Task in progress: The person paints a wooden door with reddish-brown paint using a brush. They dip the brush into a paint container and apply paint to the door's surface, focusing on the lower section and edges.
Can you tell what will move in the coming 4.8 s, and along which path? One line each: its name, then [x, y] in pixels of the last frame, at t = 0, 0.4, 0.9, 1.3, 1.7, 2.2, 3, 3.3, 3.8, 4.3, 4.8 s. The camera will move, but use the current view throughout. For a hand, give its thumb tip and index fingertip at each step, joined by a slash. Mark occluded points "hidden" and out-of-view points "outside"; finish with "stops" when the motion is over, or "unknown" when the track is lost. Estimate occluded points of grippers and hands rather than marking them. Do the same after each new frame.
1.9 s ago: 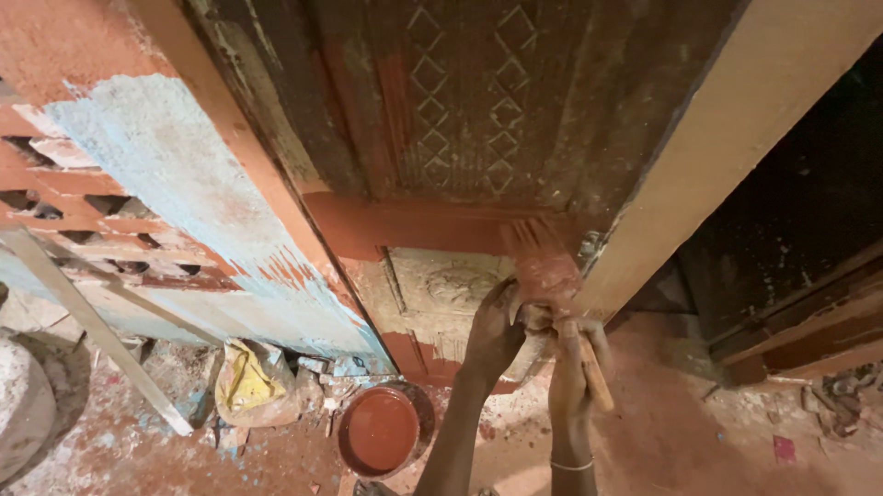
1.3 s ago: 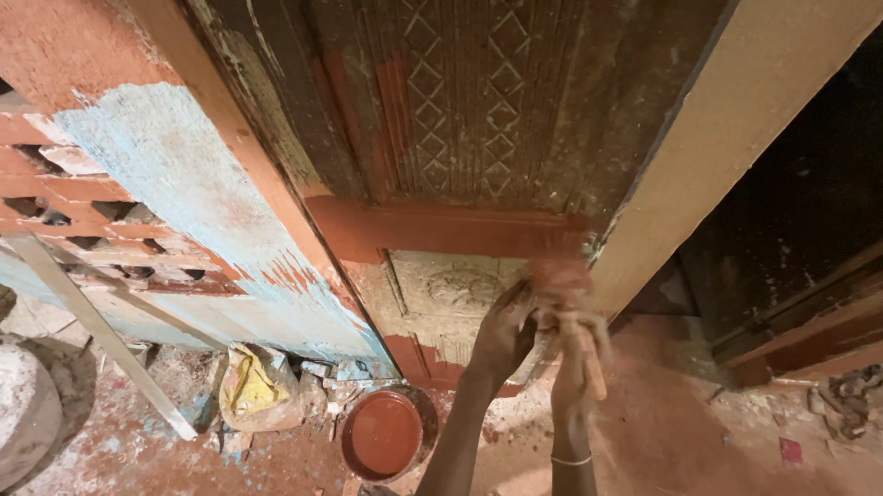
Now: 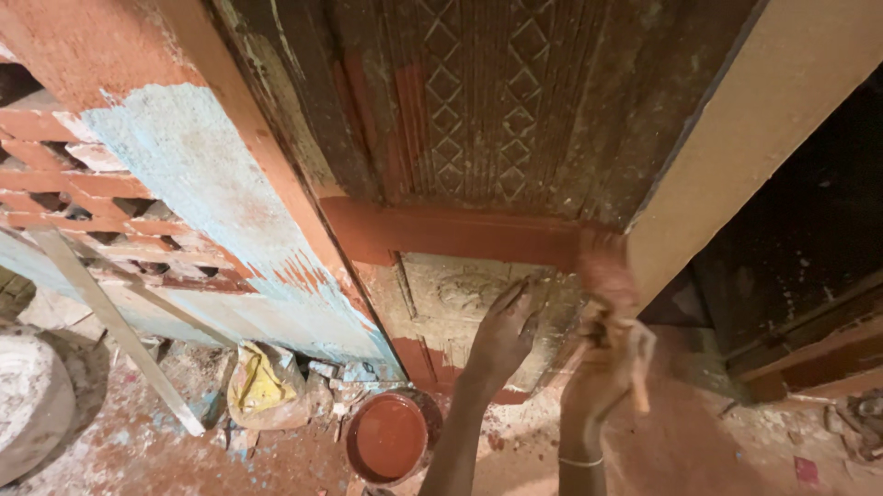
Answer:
wooden-handled paintbrush: [618, 309] [674, 319] [653, 309] [590, 307] [657, 313] [645, 310] [553, 309] [574, 300] [628, 309] [601, 317] [595, 317]
left hand: [537, 315]/[534, 280] [546, 315]/[540, 281] [550, 320]/[548, 281] [558, 324]/[552, 286] [551, 309]/[542, 278] [546, 308]/[538, 278] [536, 326]/[533, 292] [530, 319]/[523, 287] [524, 318]/[515, 289] [535, 320]/[528, 291] [539, 335]/[529, 312]
right hand: [639, 327]/[620, 324] [678, 334]/[667, 335] [660, 330]/[655, 328] [621, 326]/[607, 324] [649, 328]/[640, 330] [626, 333]/[621, 332] [584, 330]/[570, 325] [564, 320]/[560, 314] [621, 325]/[619, 323] [613, 327]/[605, 323] [585, 337]/[586, 319]

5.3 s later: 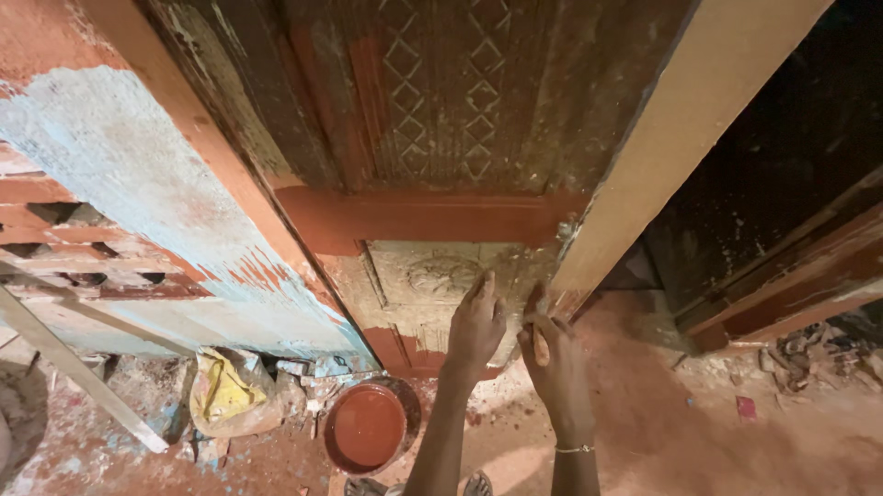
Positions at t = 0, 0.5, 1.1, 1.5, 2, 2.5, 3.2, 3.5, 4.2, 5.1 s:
wooden-handled paintbrush: [537, 320] [548, 299] [552, 302] [611, 317] [611, 311] [628, 309] [593, 298] [575, 299] [606, 293] [570, 318]
left hand: [500, 300]/[489, 269] [505, 299]/[490, 269] [501, 295]/[480, 257] [509, 292]/[503, 257] [511, 295]/[504, 261] [511, 294]/[506, 260] [507, 291]/[488, 261] [508, 290]/[493, 261] [509, 289]/[497, 264] [531, 310]/[516, 282]
right hand: [522, 332]/[528, 317] [539, 329]/[542, 309] [554, 310]/[548, 303] [596, 321]/[597, 312] [602, 320]/[599, 314] [622, 319]/[619, 311] [595, 311]/[592, 304] [592, 314]/[584, 306] [594, 312]/[606, 297] [568, 321]/[571, 304]

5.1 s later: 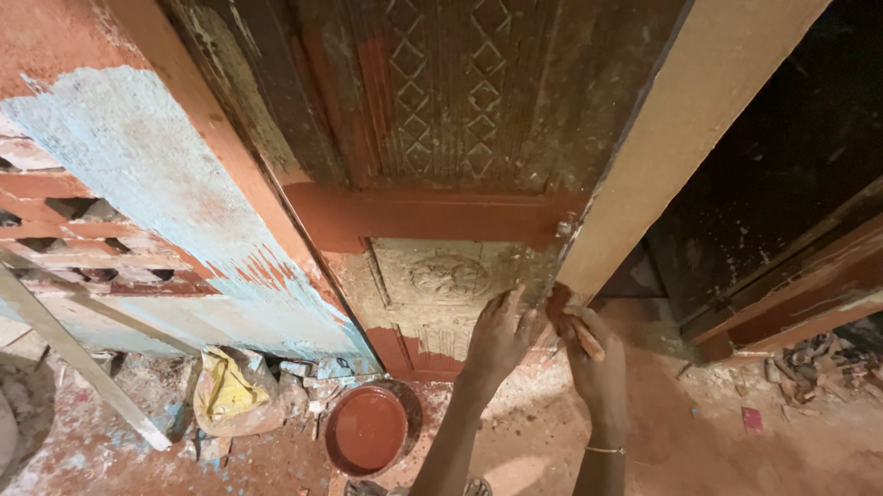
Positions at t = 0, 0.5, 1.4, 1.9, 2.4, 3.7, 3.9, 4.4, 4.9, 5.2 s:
wooden-handled paintbrush: [570, 318] [575, 310] [601, 283] [584, 301] [605, 290] [614, 295] [615, 289] [618, 277] [618, 292] [618, 285]
right hand: [568, 321]/[571, 305] [570, 322]/[573, 303] [595, 311]/[601, 296] [597, 314]/[595, 299] [610, 304]/[604, 292] [600, 322]/[607, 305] [599, 315]/[604, 299] [597, 302]/[606, 289] [615, 310]/[613, 299] [601, 306]/[606, 291]

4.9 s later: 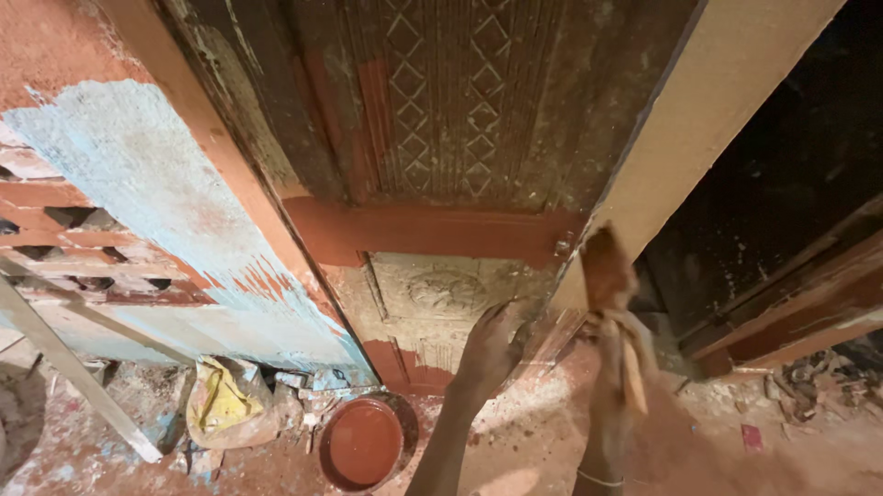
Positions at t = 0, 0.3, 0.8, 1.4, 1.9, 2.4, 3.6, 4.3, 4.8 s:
wooden-handled paintbrush: [617, 310] [617, 302] [588, 322] [590, 301] [617, 300] [579, 327] [590, 308] [595, 300] [551, 308]
left hand: [531, 324]/[516, 300] [532, 321]/[525, 297] [532, 324]/[525, 300] [529, 319]/[532, 291] [534, 310]/[523, 288] [532, 308]/[520, 287] [520, 320]/[513, 300] [523, 329]/[523, 306] [529, 328]/[528, 314]
right hand: [613, 328]/[611, 316] [600, 324]/[604, 308] [579, 328]/[581, 324] [581, 324]/[587, 312] [599, 327]/[603, 313] [568, 325]/[572, 318] [576, 335]/[584, 309] [582, 310]/[589, 294] [559, 332]/[566, 315]

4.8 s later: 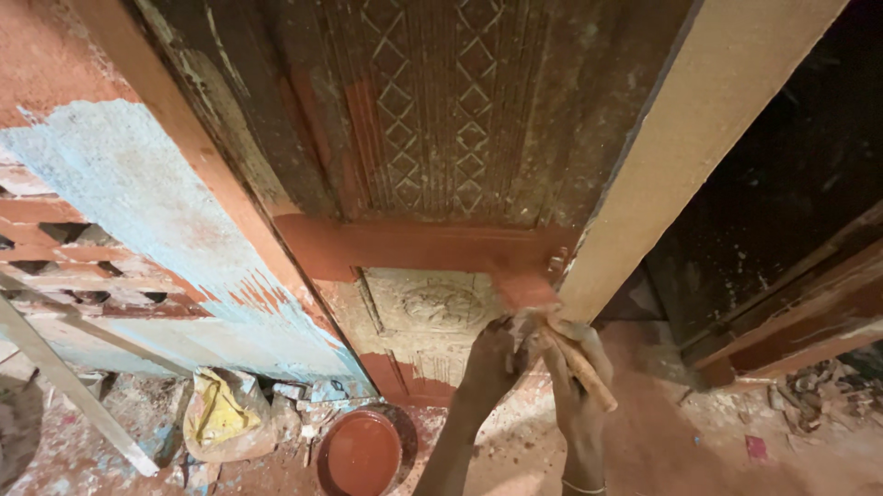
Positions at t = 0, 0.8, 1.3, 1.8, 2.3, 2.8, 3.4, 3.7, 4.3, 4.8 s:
wooden-handled paintbrush: [546, 322] [551, 321] [654, 330] [624, 325] [541, 319] [600, 321] [609, 317] [553, 316] [611, 320] [555, 319]
left hand: [526, 342]/[524, 327] [543, 347]/[544, 330] [525, 344]/[518, 322] [524, 353]/[515, 329] [528, 355]/[525, 329] [520, 347]/[515, 317] [525, 342]/[521, 325] [531, 353]/[529, 327] [519, 345]/[509, 305] [517, 343]/[512, 308]
right hand: [555, 348]/[562, 330] [577, 337]/[584, 321] [604, 279]/[608, 259] [581, 282]/[583, 262] [551, 332]/[550, 313] [572, 316]/[572, 296] [601, 333]/[607, 312] [548, 338]/[553, 315] [595, 314]/[604, 299] [555, 342]/[559, 324]

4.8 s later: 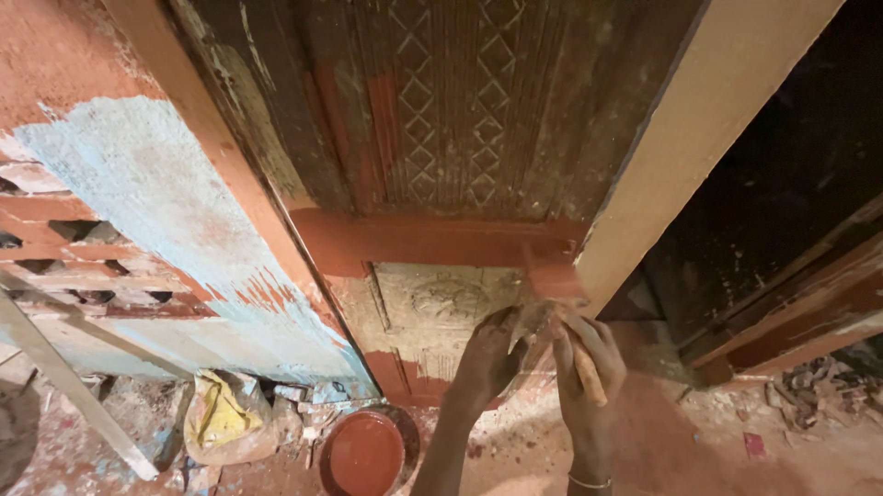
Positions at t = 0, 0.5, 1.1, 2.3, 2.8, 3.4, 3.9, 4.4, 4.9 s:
wooden-handled paintbrush: [564, 311] [623, 309] [621, 303] [559, 311] [618, 311] [578, 350] [591, 328] [603, 331] [597, 334]
left hand: [524, 337]/[518, 304] [522, 333]/[519, 303] [543, 330]/[537, 312] [537, 345]/[531, 338] [534, 345]/[528, 322] [528, 353]/[515, 330] [530, 354]/[520, 329] [532, 357]/[518, 322] [537, 363]/[526, 329]
right hand: [564, 333]/[569, 316] [591, 263]/[594, 247] [590, 270]/[590, 257] [585, 326]/[575, 315] [633, 304]/[618, 273] [607, 350]/[592, 334] [612, 343]/[599, 328] [616, 350]/[606, 329] [616, 350]/[604, 331]

